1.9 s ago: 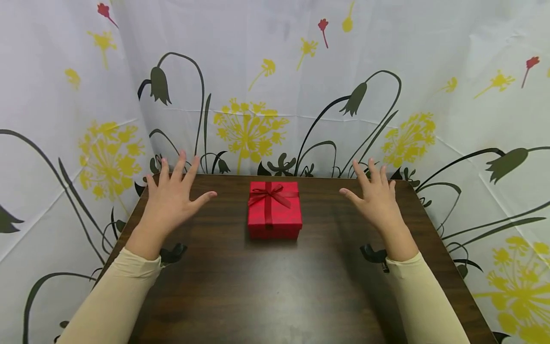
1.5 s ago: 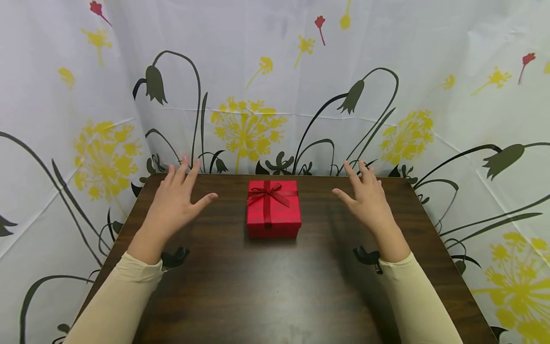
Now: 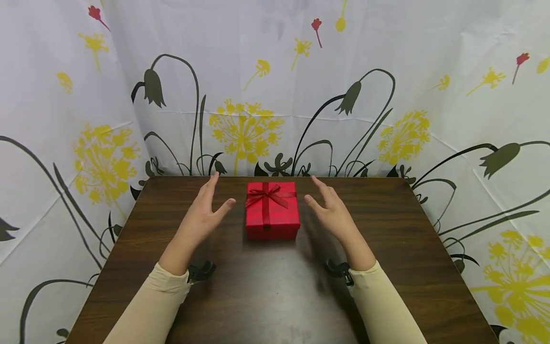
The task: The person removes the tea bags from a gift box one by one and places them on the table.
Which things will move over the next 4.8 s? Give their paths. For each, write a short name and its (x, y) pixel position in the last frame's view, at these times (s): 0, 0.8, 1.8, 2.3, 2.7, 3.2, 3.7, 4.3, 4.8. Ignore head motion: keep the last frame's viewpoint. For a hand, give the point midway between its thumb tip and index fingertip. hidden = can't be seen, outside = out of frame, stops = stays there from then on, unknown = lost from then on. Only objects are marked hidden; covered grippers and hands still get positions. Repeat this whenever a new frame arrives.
red gift box lid with bow: (272, 204) (272, 204) (273, 204) (272, 204) (273, 203) (273, 203) (273, 201) (272, 197) (263, 192)
left hand: (217, 185) (228, 194) (243, 211) (243, 215) (243, 215) (243, 215) (243, 213) (241, 209) (232, 203)
right hand: (296, 187) (288, 194) (286, 211) (284, 212) (283, 212) (283, 211) (284, 209) (284, 206) (276, 202)

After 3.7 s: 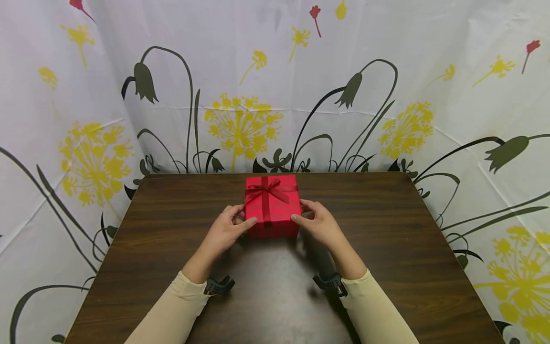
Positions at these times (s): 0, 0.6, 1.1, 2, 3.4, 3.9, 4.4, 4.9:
red gift box lid with bow: (272, 200) (271, 195) (262, 191) (211, 186) (197, 210) stops
left hand: (242, 213) (240, 209) (229, 203) (179, 199) (166, 217) stops
right hand: (283, 208) (283, 205) (275, 201) (229, 200) (206, 227) (205, 230) stops

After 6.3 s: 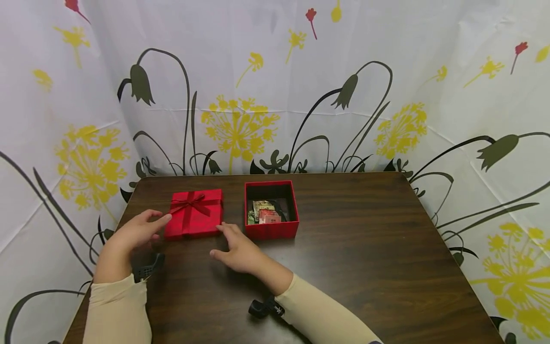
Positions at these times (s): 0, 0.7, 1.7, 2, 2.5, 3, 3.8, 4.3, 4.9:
red and black tea bag: (270, 217) (270, 217) (270, 217) (270, 217) (270, 217) (270, 217) (273, 215) (263, 209) (265, 196)
left hand: (158, 214) (185, 192) (244, 198) (245, 198) (250, 200) stops
right hand: (205, 236) (227, 208) (249, 191) (250, 193) (253, 196) (256, 209) (260, 209) (252, 200) (253, 183)

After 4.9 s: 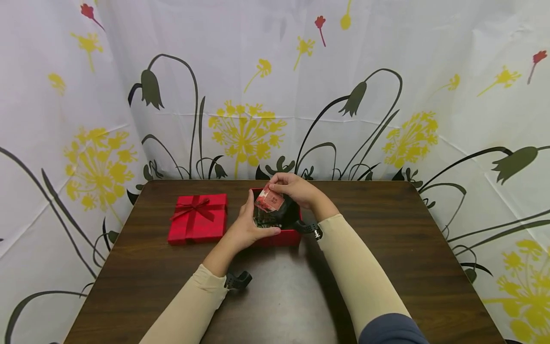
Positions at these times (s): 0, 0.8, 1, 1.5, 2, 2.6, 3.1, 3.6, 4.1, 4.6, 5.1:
red and black tea bag: (270, 202) (284, 186) (288, 187) (293, 196) (307, 193) (324, 199) (321, 204) (319, 205) stops
right hand: (258, 188) (269, 175) (277, 177) (286, 190) (300, 192) (315, 200) (309, 204) (305, 207) stops

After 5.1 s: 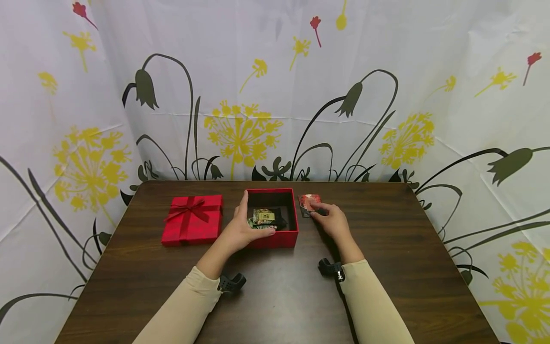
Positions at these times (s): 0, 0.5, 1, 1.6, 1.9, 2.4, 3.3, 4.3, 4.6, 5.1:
right hand: (300, 207) (307, 206) (309, 204) (295, 195) (277, 195) (255, 195) (256, 217) (256, 223) (255, 221) (255, 218)

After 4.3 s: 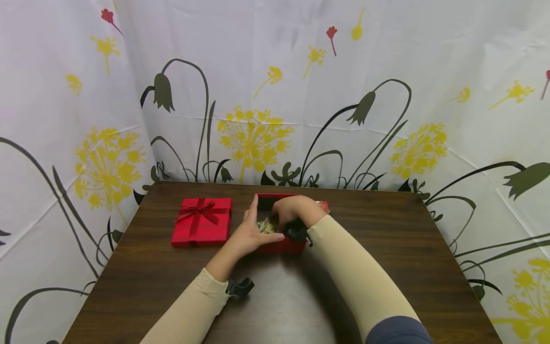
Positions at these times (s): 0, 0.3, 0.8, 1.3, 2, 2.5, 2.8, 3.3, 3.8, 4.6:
yellow and black tea bag: (267, 226) (267, 226) (268, 223) (269, 217) (271, 212) (273, 205) (275, 204) (284, 201) (300, 206) (340, 202)
right hand: (265, 227) (264, 225) (264, 222) (261, 215) (261, 206) (262, 198) (265, 197) (276, 197) (292, 207) (331, 198)

